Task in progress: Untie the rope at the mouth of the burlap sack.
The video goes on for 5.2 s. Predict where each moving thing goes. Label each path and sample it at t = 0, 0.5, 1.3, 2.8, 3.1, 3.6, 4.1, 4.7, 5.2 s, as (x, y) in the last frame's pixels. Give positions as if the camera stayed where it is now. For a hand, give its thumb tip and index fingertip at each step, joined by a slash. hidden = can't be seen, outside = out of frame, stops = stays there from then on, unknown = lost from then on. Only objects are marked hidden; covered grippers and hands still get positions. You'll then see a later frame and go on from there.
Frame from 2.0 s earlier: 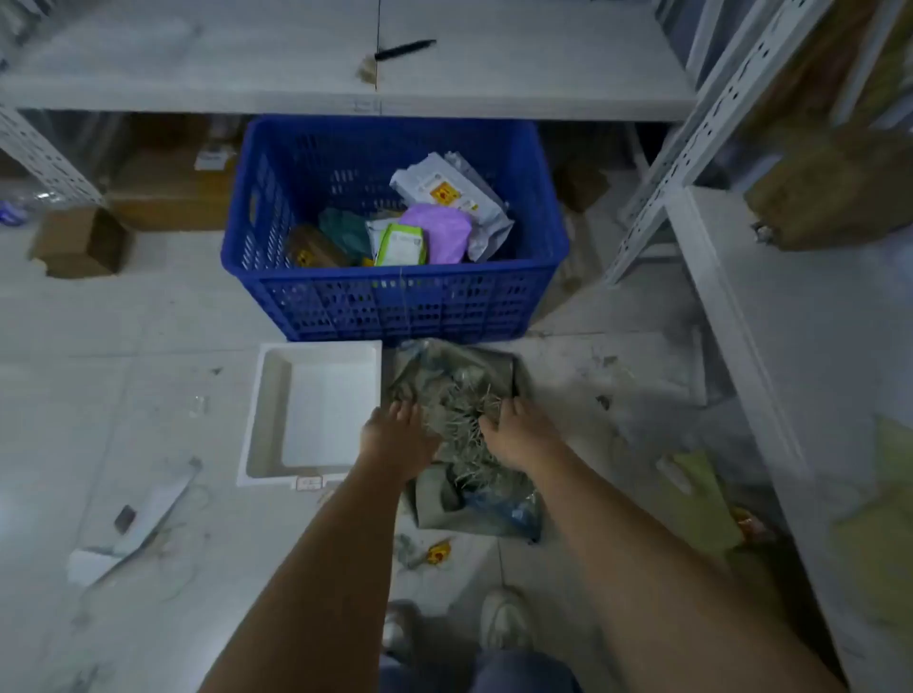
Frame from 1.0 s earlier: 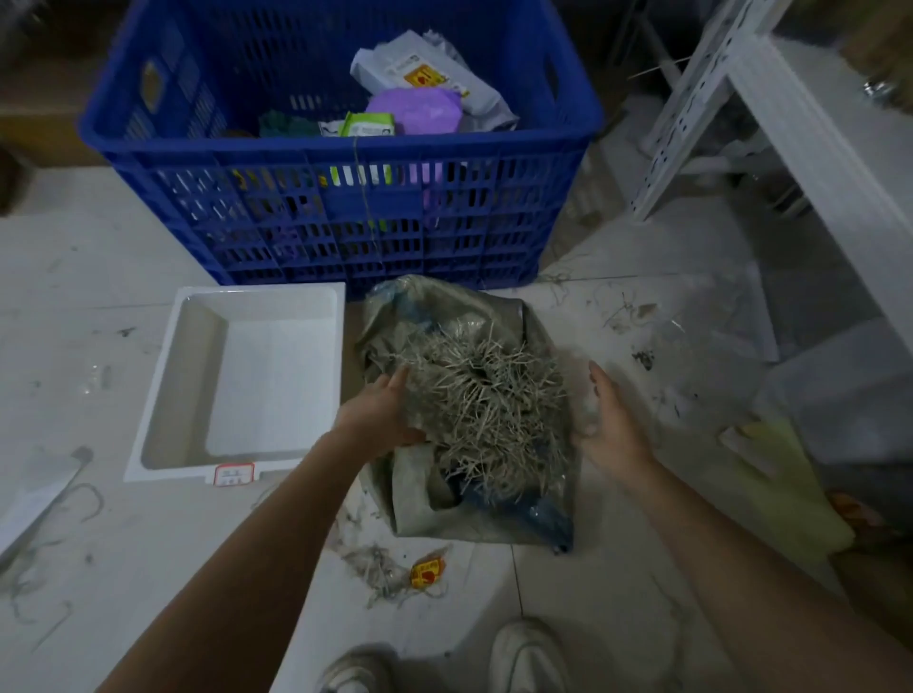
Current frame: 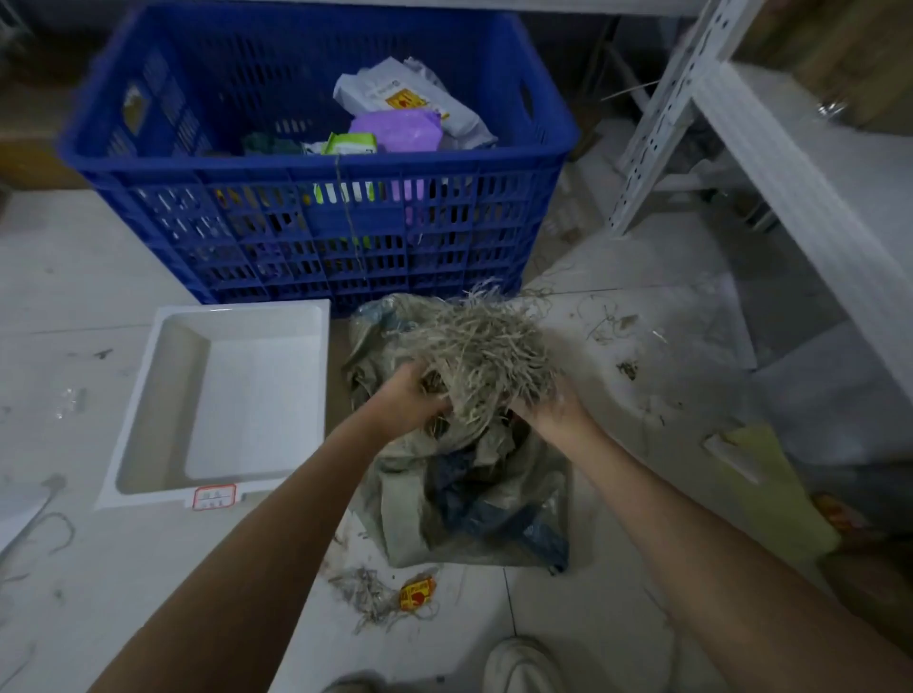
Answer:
green woven burlap sack: (468, 436) (478, 451) (502, 476) (493, 475) (499, 480) (498, 477) (504, 483) (509, 474) (510, 468)
thin white rope: hidden hidden hidden (505, 316) (490, 324) (480, 335) (499, 341) (504, 338) (508, 321)
left hand: (452, 395)/(459, 374) (454, 293)/(458, 303) (523, 306)/(492, 283) (476, 333)/(485, 320) (477, 334)/(486, 323) (486, 337)/(473, 327) (494, 339)/(494, 326) (497, 340)/(499, 334) (495, 333)/(493, 329)
right hand: (510, 387)/(531, 363) (515, 292)/(525, 286) (536, 281)/(537, 284) (493, 354)/(534, 346) (506, 315)/(507, 299) (483, 342)/(480, 321) (500, 337)/(510, 334) (511, 336)/(513, 329) (529, 334)/(529, 330)

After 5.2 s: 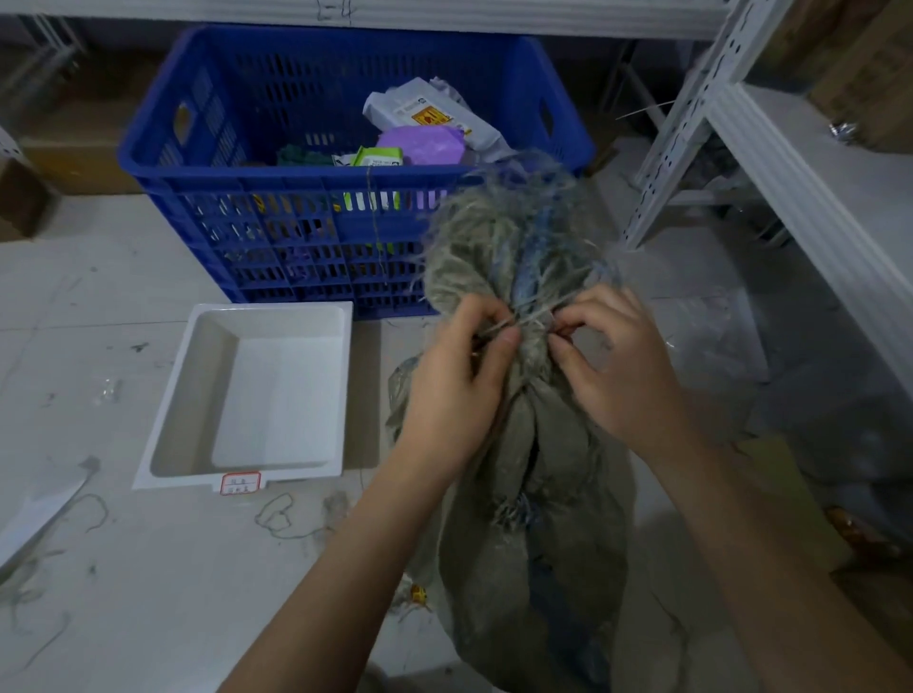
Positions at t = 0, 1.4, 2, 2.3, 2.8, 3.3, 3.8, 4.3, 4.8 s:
green woven burlap sack: (525, 457) (492, 462) (481, 457) (483, 473) (483, 460) (483, 462) (482, 460) (483, 467) (473, 449)
thin white rope: (528, 319) hidden (412, 368) (426, 371) (386, 365) (375, 381) (352, 375) (301, 375) (337, 390)
left hand: (515, 328)/(514, 325) (482, 361)/(481, 315) (383, 344)/(407, 336) (408, 356)/(435, 351) (361, 350)/(396, 351) (352, 357)/(383, 349) (300, 351)/(334, 344) (208, 362)/(240, 352) (276, 380)/(301, 366)
right hand: (547, 330)/(546, 328) (472, 382)/(485, 364) (486, 387)/(499, 381) (449, 385)/(434, 367) (474, 383)/(473, 384) (424, 392)/(418, 379) (443, 381)/(438, 380) (450, 390)/(444, 359) (378, 382)/(380, 372)

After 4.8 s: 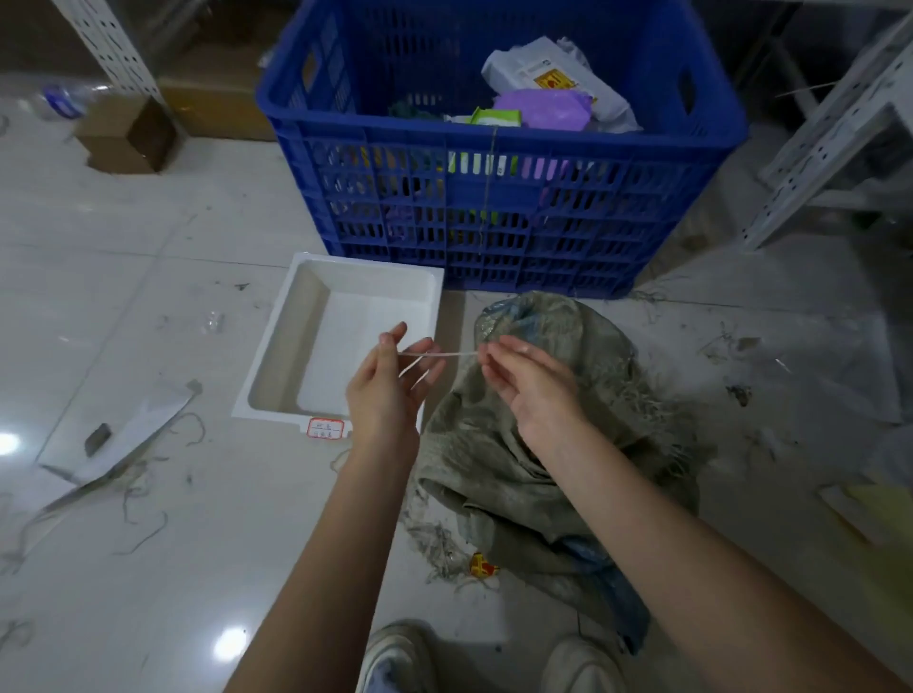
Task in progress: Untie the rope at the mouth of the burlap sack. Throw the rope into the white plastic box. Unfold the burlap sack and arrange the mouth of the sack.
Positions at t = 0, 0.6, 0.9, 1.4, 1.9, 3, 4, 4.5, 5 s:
green woven burlap sack: (549, 450) (549, 450) (549, 450) (549, 450) (549, 450) (576, 443) (549, 451) (632, 380) (571, 447)
thin white rope: (437, 354) (390, 329) (390, 329) (390, 329) hidden hidden hidden hidden hidden
left hand: (386, 335)/(408, 324) (330, 351)/(348, 354) (361, 382)/(358, 393) (342, 388)/(331, 378) (503, 388)/(499, 402) (616, 432)/(585, 443) (449, 331)/(423, 335) (404, 278)/(412, 257) (408, 359)/(425, 366)
right hand: (484, 352)/(486, 343) (385, 346)/(380, 346) (389, 377)/(381, 383) (404, 372)/(403, 367) (598, 354)/(590, 349) (574, 500)/(582, 489) (623, 379)/(610, 378) outside (757, 370)/(760, 393)

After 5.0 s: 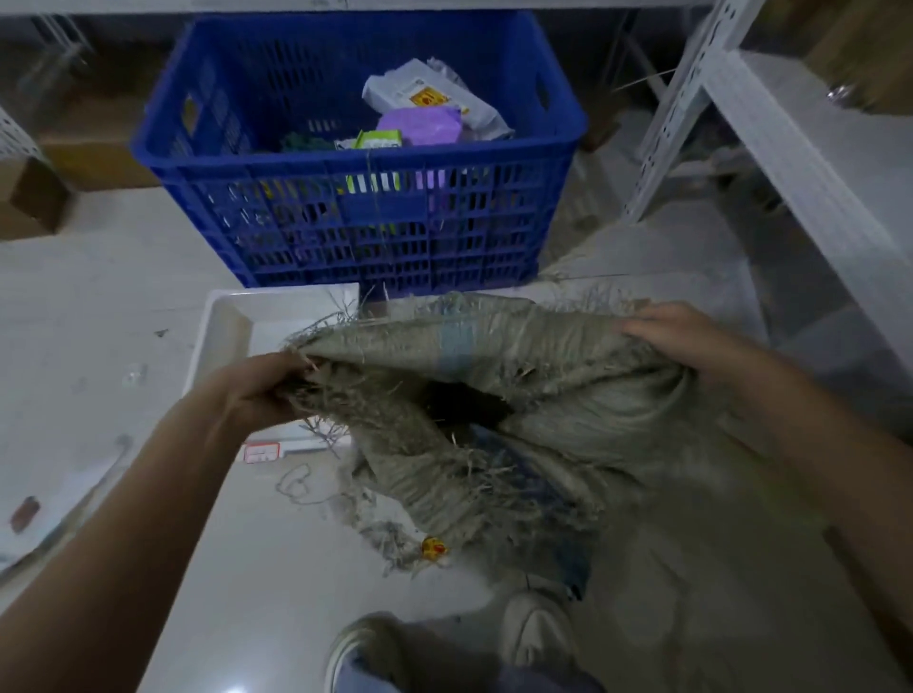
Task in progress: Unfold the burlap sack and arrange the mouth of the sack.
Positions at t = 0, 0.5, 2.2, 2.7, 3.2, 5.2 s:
green woven burlap sack: (485, 421) (486, 457) (476, 437) (482, 448) (488, 457) (484, 445)
left hand: (314, 370)/(328, 373) (311, 373)/(299, 401) (316, 401)/(335, 395) unknown
right hand: (608, 325)/(619, 343) (644, 369)/(637, 380) (630, 383)/(621, 366) unknown

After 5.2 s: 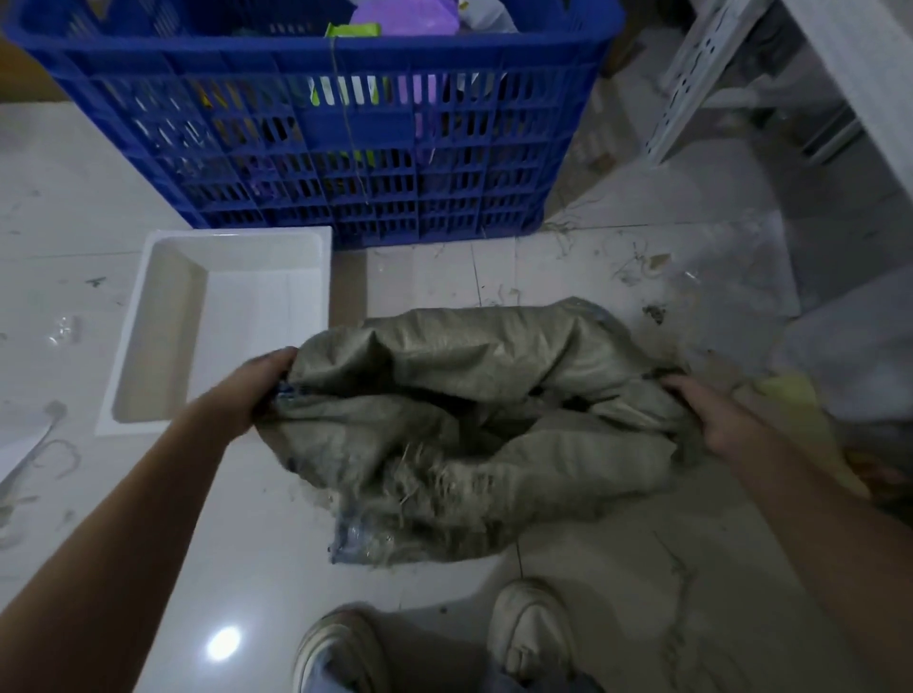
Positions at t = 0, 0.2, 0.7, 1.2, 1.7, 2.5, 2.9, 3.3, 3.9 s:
green woven burlap sack: (478, 426) (473, 429) (465, 432) (481, 411) (474, 414) (463, 376) (474, 390) (477, 399) (477, 378)
left hand: (319, 343)/(325, 364) (302, 312)/(278, 305) (377, 330)/(366, 346) (388, 244)/(390, 271) (439, 486)/(460, 395) (380, 424)/(389, 407) (394, 477)/(397, 466) (454, 391)/(481, 361) (442, 320)/(452, 277)
right hand: (653, 380)/(640, 390) (666, 320)/(686, 304) (568, 330)/(550, 317) (581, 279)/(579, 296) (510, 519)/(475, 417) (552, 384)/(533, 390) (530, 487)/(534, 465) (478, 426)/(478, 403) (480, 405)/(479, 406)

